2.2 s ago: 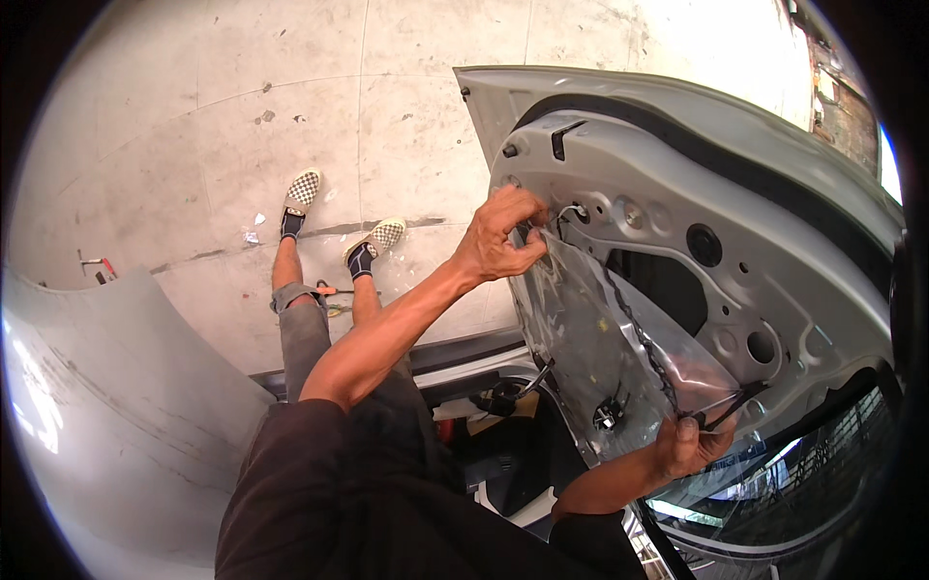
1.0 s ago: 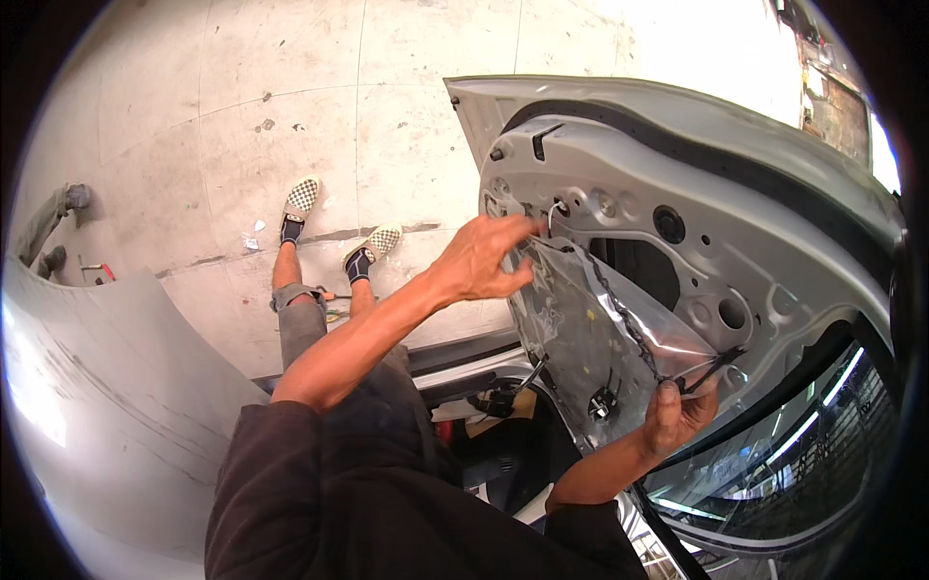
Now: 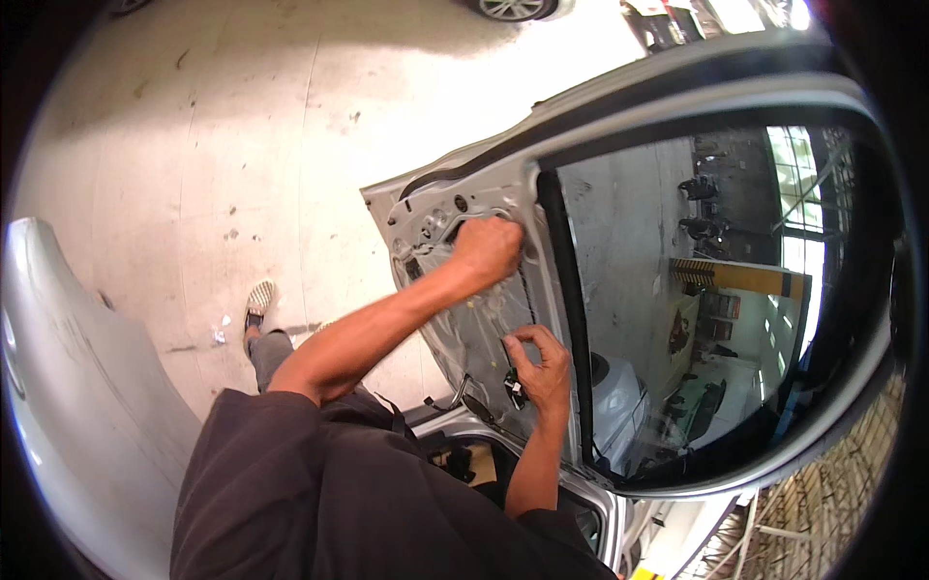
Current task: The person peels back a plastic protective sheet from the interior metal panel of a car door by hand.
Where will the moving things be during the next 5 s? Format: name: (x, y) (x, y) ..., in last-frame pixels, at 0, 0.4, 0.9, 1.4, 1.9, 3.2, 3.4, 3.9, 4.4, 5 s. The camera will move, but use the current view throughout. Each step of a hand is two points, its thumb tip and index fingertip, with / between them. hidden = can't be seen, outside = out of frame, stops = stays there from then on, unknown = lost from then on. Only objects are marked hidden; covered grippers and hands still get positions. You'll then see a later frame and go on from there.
clear plastic sheet with black sealant edge: (486, 312) (483, 308) (477, 293) (467, 295) (449, 321) (447, 319) (442, 337) (456, 325) stops
left hand: (514, 257)/(501, 247) (494, 270)/(494, 265) (511, 256)/(514, 235) (484, 268)/(475, 262) (432, 376)/(423, 368) (495, 291)/(544, 293) (496, 296)/(545, 297) (488, 240)/(536, 241) (398, 226)/(423, 229) (402, 179)/(427, 148)
right hand: (512, 340)/(517, 336) (524, 343)/(533, 334) (514, 345)/(525, 338) (514, 338)/(522, 331) (527, 350)/(527, 337) (480, 355)/(471, 353) (457, 382)/(449, 379) (518, 384)/(499, 376) (397, 373)/(378, 376) (355, 245)/(351, 256)

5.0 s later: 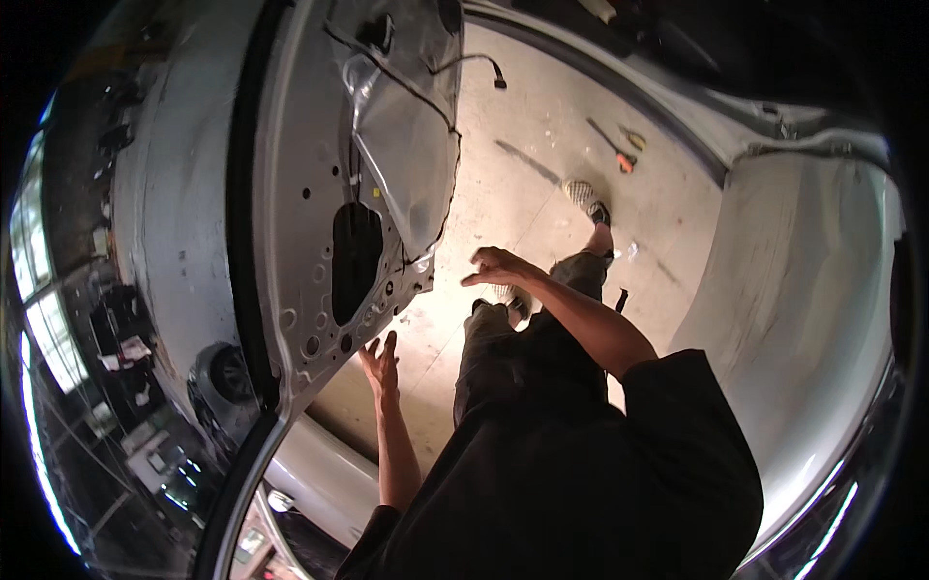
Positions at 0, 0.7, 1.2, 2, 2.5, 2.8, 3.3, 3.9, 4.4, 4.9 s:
clear plastic sheet with black sealant edge: (406, 145) (399, 180) (398, 194) (401, 181) (419, 162) (425, 171) (413, 167) (424, 177) (422, 156) (403, 151)
left hand: (392, 333)/(361, 336) (377, 339)/(361, 334) (375, 344)/(367, 342) (377, 337)/(358, 335) (377, 338)/(357, 335) (376, 339)/(359, 332) (375, 340)/(359, 335) (381, 343)/(366, 338) (380, 336)/(351, 336) (372, 331)/(333, 341)
right hand: (462, 287)/(473, 263) (403, 273)/(409, 262) (410, 266)/(414, 259) (406, 264)/(416, 251) (463, 221)/(462, 221) (470, 242)/(467, 218) (429, 246)/(433, 239) (431, 261)/(438, 242) (438, 254)/(427, 242) (432, 247)/(431, 245)

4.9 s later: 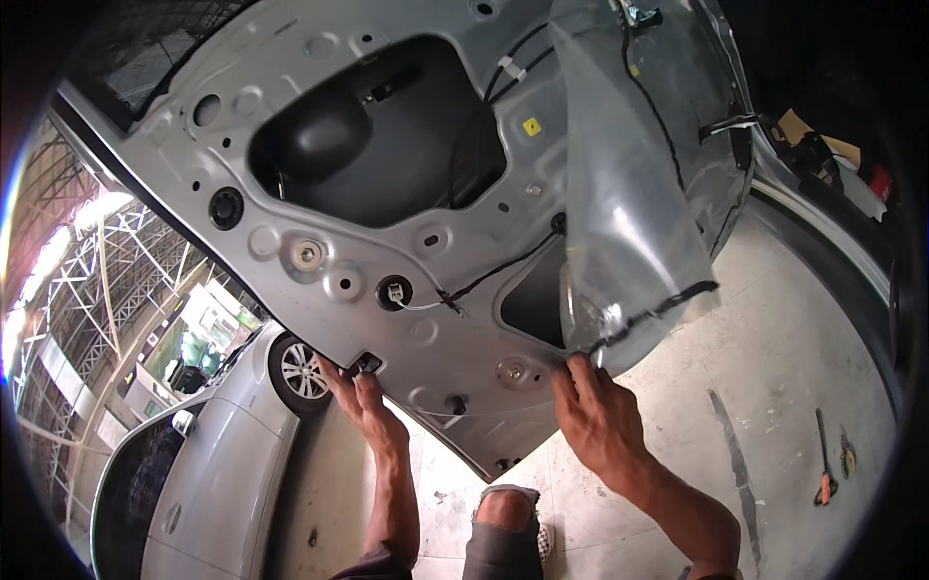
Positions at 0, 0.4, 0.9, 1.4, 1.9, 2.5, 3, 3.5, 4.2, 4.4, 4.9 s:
clear plastic sheet with black sealant edge: (636, 203) (641, 198) (626, 213) (591, 202) (613, 208) (662, 200) (650, 203) (643, 182) (649, 183) (639, 191) (671, 170)
left hand: (359, 377)/(322, 341) (361, 362)/(324, 328) (326, 350)/(319, 334) (317, 352)/(326, 330) (331, 355)/(314, 337) (352, 349)/(317, 329) (360, 357)/(323, 338) (330, 382)/(325, 353) (323, 407)/(335, 369) (327, 401)/(340, 359) (321, 388)/(329, 359)
right hand: (568, 395)/(570, 387) (587, 392)/(589, 384) (578, 407)/(556, 384) (527, 425)/(511, 404) (566, 398)/(563, 382) (670, 422)/(683, 387) (739, 281)/(687, 266) (730, 172)/(719, 186) (790, 197)/(734, 172) (745, 196)/(711, 186) (762, 240)/(766, 209)

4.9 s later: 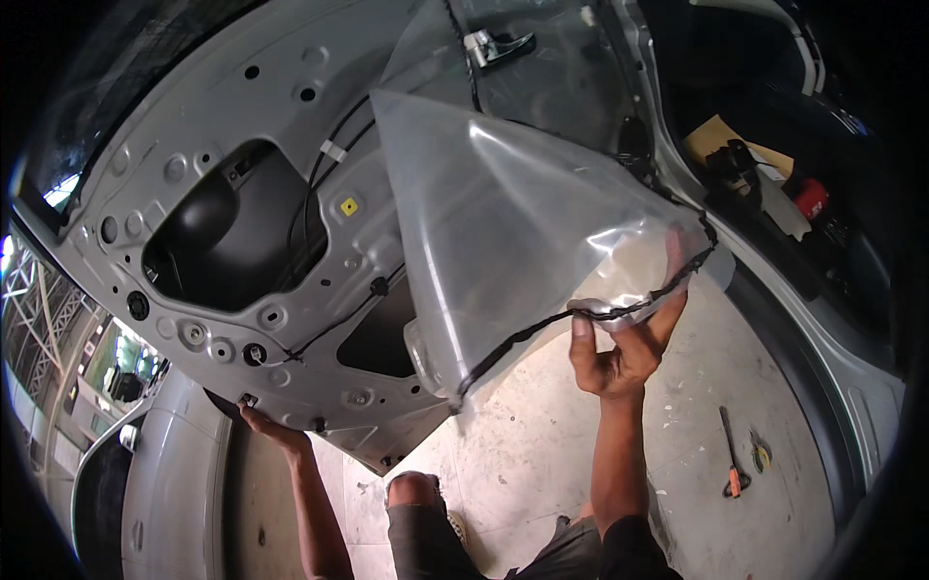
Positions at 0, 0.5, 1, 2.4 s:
clear plastic sheet with black sealant edge: (523, 225) (550, 166) (509, 204) (509, 204)
left hand: (239, 410)/(244, 381) (252, 404)/(242, 372) (262, 397)/(235, 379) (270, 356)/(240, 348)
right hand: (586, 319)/(596, 289) (752, 117)/(731, 82) (690, 200)/(684, 202) (663, 562)/(673, 561)

